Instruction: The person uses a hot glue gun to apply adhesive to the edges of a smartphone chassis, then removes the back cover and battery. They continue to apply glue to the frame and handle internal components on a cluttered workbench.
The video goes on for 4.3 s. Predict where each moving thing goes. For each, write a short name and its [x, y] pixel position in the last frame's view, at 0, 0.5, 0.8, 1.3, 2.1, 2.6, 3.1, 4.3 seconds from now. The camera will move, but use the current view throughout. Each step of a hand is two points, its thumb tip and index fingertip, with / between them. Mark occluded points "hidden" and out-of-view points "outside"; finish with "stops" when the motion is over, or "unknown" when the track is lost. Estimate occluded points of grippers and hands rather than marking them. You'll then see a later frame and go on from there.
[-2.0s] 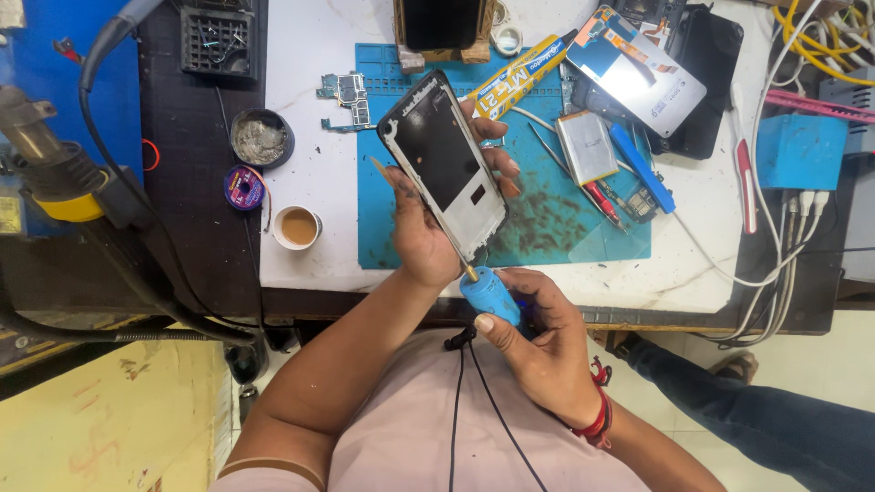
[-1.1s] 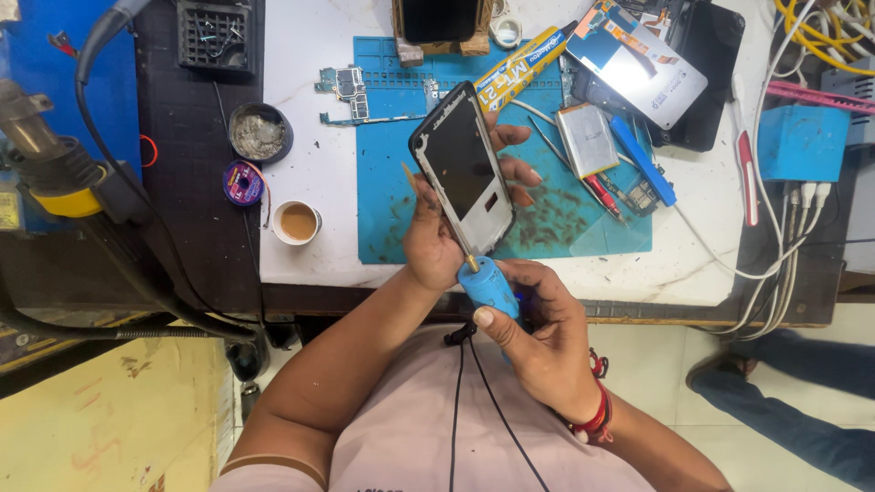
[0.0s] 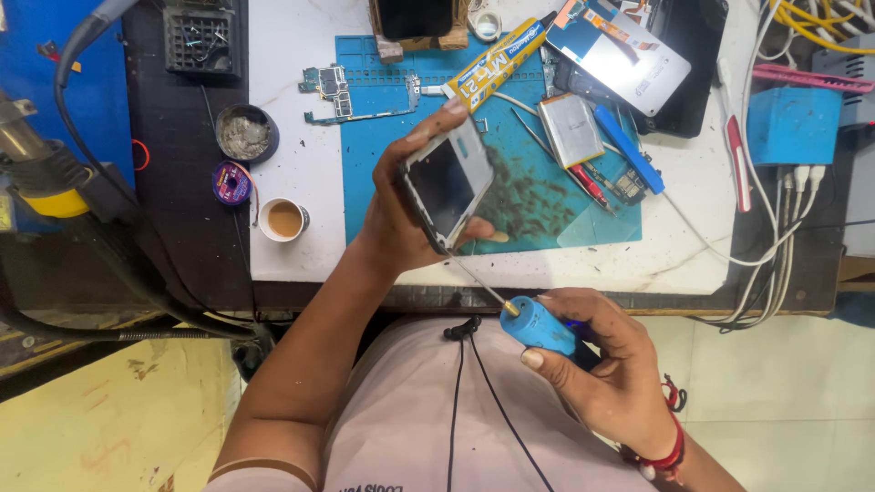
smartphone chassis frame: [447, 180] [470, 156] [474, 149] [464, 125] [386, 129] [106, 414] [182, 462] [492, 221]
light blue rotary glue tool with metal rod: [543, 331] [519, 319] [514, 314] [506, 298] [530, 280] [432, 318] [424, 336] [562, 217]
left hand: [494, 239]/[426, 138] [510, 212]/[447, 152] [509, 209]/[454, 152] [499, 174]/[446, 133] [449, 148]/[343, 117] [312, 304]/[88, 299] [317, 357]/[128, 340] [437, 251]/[449, 193]
right hand: [528, 356]/[542, 309] [506, 346]/[521, 301] [502, 338]/[515, 295] [496, 321]/[507, 279] [488, 287]/[511, 263] [449, 327]/[423, 301] [430, 325]/[426, 314] [515, 209]/[518, 193]

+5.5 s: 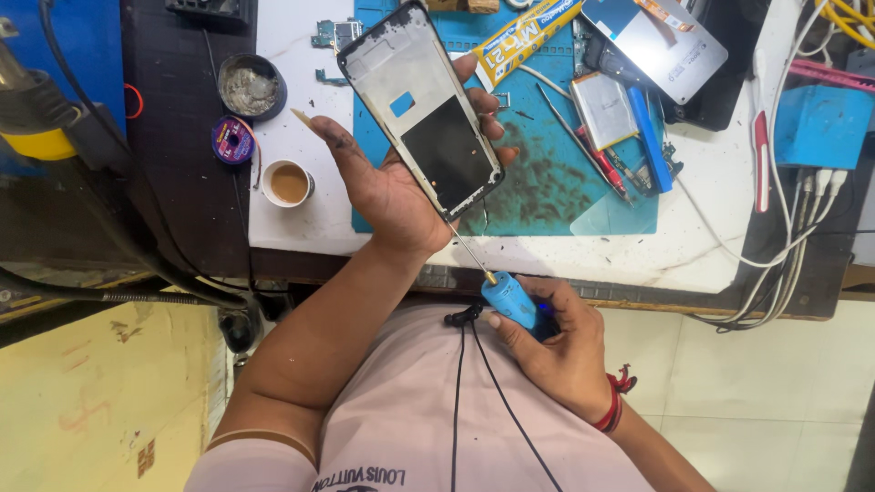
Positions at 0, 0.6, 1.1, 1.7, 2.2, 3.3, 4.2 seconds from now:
smartphone chassis frame: [421, 112] [424, 107] [428, 108] [448, 120] [450, 122] [474, 141] [460, 206]
light blue rotary glue tool with metal rod: [513, 303] [509, 300] [502, 292] [497, 284] [502, 281] [497, 274] [704, 210]
left hand: [302, 131]/[460, 73] [303, 133]/[467, 64] [316, 132]/[474, 67] [377, 116]/[484, 74] [383, 121]/[488, 80] [427, 146]/[511, 103] [443, 182]/[487, 169]
right hand: [493, 316]/[518, 289] [490, 314]/[513, 284] [481, 309]/[505, 274] [476, 303]/[500, 268] [481, 296]/[505, 261] [477, 294]/[499, 256] [674, 201]/[728, 193]

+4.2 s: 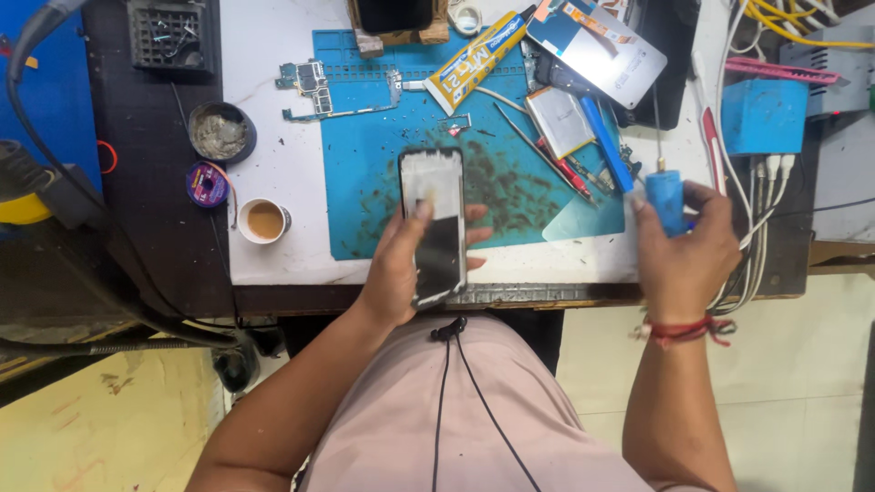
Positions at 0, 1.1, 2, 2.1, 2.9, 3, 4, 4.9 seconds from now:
smartphone chassis frame: [433, 225] [483, 214] [477, 219] [478, 216] [477, 216] [477, 213] stops
light blue rotary glue tool with metal rod: [666, 205] [688, 200] stops
left hand: [414, 204]/[456, 187] [473, 276]/[456, 199] [477, 285]/[463, 200] [476, 284]/[462, 199] [478, 282]/[462, 200] [477, 282]/[461, 201] [475, 284]/[461, 202] [473, 291]/[439, 172]
right hand: [638, 200]/[685, 187] [867, 172]/[858, 140] [481, 154]/[480, 139] [478, 155]/[478, 140] [475, 152]/[475, 139] [470, 160]/[472, 149] [466, 184]/[464, 174] [467, 215]/[462, 207]

